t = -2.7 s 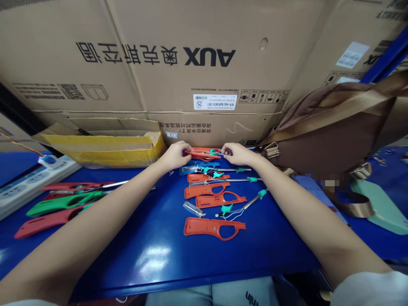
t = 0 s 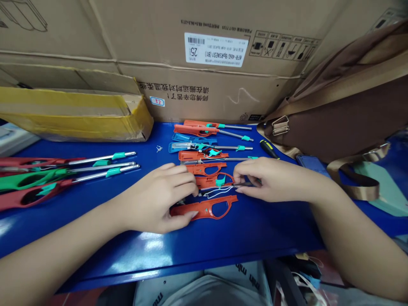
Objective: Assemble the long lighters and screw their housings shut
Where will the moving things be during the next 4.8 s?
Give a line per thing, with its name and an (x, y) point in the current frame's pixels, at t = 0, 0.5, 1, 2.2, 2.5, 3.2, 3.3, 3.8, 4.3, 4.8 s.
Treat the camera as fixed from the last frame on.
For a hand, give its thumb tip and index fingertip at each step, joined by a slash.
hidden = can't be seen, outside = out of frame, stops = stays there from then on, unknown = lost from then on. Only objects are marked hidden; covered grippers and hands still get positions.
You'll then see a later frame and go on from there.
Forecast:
orange housing half: (203, 209) (202, 210) (204, 206) (215, 188) stops
orange housing half: (212, 181) (212, 181) (209, 182) (212, 214) (212, 214) (199, 211) (199, 211) (205, 215) (208, 212) (207, 211)
orange housing half: (203, 169) (203, 169) (203, 169) (203, 169) (199, 170) (190, 173) stops
teal plastic trigger: (221, 181) (221, 181) (221, 181) (224, 211) (224, 210) (207, 191) (204, 192) (207, 186) stops
metal nozzle tube with wires: (245, 184) (251, 173) hidden hidden hidden (269, 178) (269, 178) (255, 180) (254, 183) (252, 197)
clear plastic gas tank: hidden hidden hidden (179, 192) (178, 191) (171, 199) (171, 199) hidden hidden hidden
left hand: (195, 213)/(195, 202) (193, 224)/(191, 204) (185, 212)/(189, 202) (196, 199)/(197, 181) (168, 192)/(177, 187) (159, 200)/(162, 201) (168, 202)/(169, 197) (194, 227)/(196, 214) (197, 218)/(203, 206) (201, 227)/(195, 207)
right hand: (243, 187)/(244, 189) (252, 177)/(256, 176) (233, 190)/(234, 189) (240, 218)/(251, 218) (235, 211)/(237, 211) (215, 196)/(219, 197) (213, 195)/(215, 196) (251, 184)/(246, 177) (250, 186)/(252, 185) (249, 202)/(250, 203)

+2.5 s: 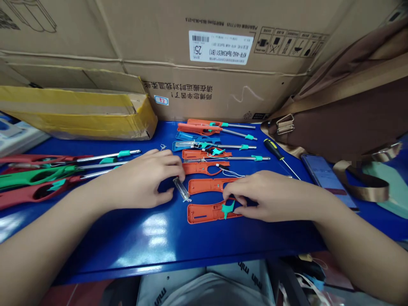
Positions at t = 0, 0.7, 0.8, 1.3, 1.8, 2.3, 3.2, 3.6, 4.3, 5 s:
orange housing half: (215, 212) (203, 209) (202, 209) (208, 212) (211, 210) (210, 209) (206, 205) (206, 205) (205, 205) (203, 202)
orange housing half: (203, 168) (194, 171) stops
teal plastic trigger: (228, 208) (211, 189) (208, 190) (211, 184) stops
metal nozzle tube with wires: hidden (274, 177) (274, 177) (259, 178) (258, 181) (256, 196) (251, 200) (249, 199) (243, 202) (238, 198)
clear plastic gas tank: (182, 189) (175, 197) (174, 197) hidden hidden hidden hidden hidden hidden hidden
left hand: (172, 189)/(181, 185) (163, 197)/(166, 198) (172, 199)/(173, 194) (197, 224)/(200, 211) (200, 215)/(206, 203) (204, 224)/(198, 204) (195, 213)/(199, 195) (196, 212)/(202, 202) (197, 212)/(198, 205) (198, 209)/(202, 198)
right hand: (239, 209)/(241, 209) (218, 194)/(222, 195) (216, 194)/(218, 194) (254, 182)/(250, 176) (254, 185)/(256, 183) (253, 201)/(254, 202) (251, 204)/(252, 207) (246, 202)/(248, 207) (246, 202)/(251, 209) (233, 204)/(231, 204)

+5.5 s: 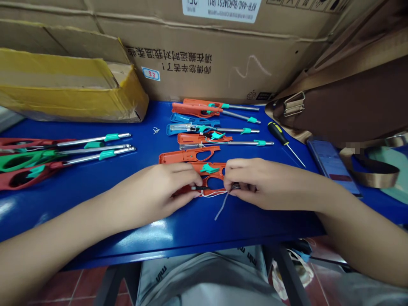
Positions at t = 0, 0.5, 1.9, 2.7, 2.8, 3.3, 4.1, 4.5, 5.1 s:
orange housing half: (201, 190) (201, 191) (199, 190) (196, 193) (196, 193) (196, 193) (196, 193) (195, 191) (200, 182)
teal plastic trigger: (208, 169) (208, 169) (206, 168) (207, 163) (209, 166) (209, 174) (206, 180) (210, 180) (214, 177)
metal nozzle tube with wires: (236, 186) (233, 189) hidden hidden hidden hidden (259, 178) hidden hidden
left hand: (197, 192)/(199, 192) (198, 188)/(199, 189) (198, 185)/(199, 180) (203, 176)/(208, 156) (203, 179)/(206, 167) (201, 184)/(217, 171) (209, 174)/(194, 193) (204, 188)/(203, 179) (191, 189)/(198, 180)
right hand: (235, 191)/(231, 198) (226, 193)/(227, 195) (218, 168)/(217, 171) (220, 161)/(225, 169) (220, 165)/(228, 173) (220, 170)/(228, 176) (214, 184)/(213, 188) (225, 186)/(226, 186) (227, 183)/(231, 187)

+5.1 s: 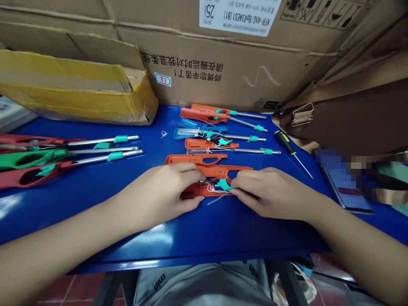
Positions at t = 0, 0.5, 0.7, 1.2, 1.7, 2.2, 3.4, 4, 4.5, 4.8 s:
left hand: (198, 195)/(205, 186) (201, 183)/(204, 180) (199, 180)/(201, 181) (202, 177)/(202, 178) (203, 178)/(203, 182) (204, 180)/(209, 180) (209, 181)/(213, 182) (208, 181)/(213, 182) (210, 183)/(214, 183) (212, 184)/(216, 183)
right hand: (235, 192)/(238, 196) (232, 186)/(232, 188) (231, 186)/(231, 188) (231, 186)/(230, 187) (229, 187)/(227, 188) stops

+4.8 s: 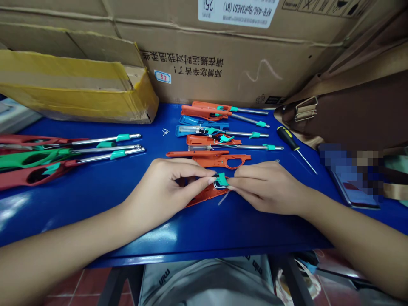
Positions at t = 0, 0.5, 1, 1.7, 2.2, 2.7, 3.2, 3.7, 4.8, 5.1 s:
orange housing half: (208, 192) (209, 192) (207, 192) (213, 190) (216, 190) (218, 192) (217, 194) (217, 192) (215, 195) (216, 196)
teal plastic trigger: (221, 180) (220, 183) (218, 185) (220, 185) (223, 186) (224, 188) stops
left hand: (214, 179)/(218, 179) (210, 184)/(218, 188) (208, 201)/(212, 193) (206, 196)/(220, 178) (207, 198)/(222, 183) (207, 199)/(224, 184) (210, 197)/(223, 186) (212, 199)/(223, 189) stops
right hand: (234, 188)/(228, 186) (233, 187)/(229, 189) (230, 189)/(227, 188) (235, 187)/(229, 191) (237, 191)/(232, 191) (233, 190)/(231, 196) (234, 193)/(233, 200) (234, 192)/(234, 194) (240, 196)/(237, 198) (240, 195)/(238, 197)

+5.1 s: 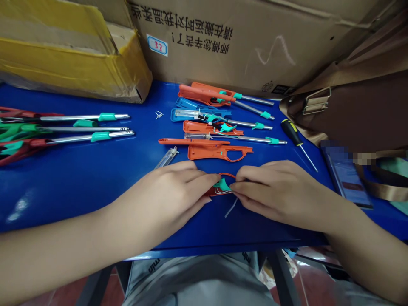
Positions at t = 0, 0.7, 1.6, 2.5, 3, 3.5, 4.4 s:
orange housing half: (213, 190) (213, 190) (213, 190) (208, 189) (207, 186) (205, 183) (207, 190)
left hand: (211, 195)/(222, 184) (211, 194)/(221, 185) (211, 193)/(223, 185) (208, 193)/(221, 179) (204, 189)/(223, 182) (215, 189)/(222, 189) (219, 181)/(207, 204)
right hand: (240, 190)/(236, 192) (241, 188)/(243, 196) (238, 191)/(235, 193) (237, 191)/(232, 192) (232, 189)/(233, 185) unknown

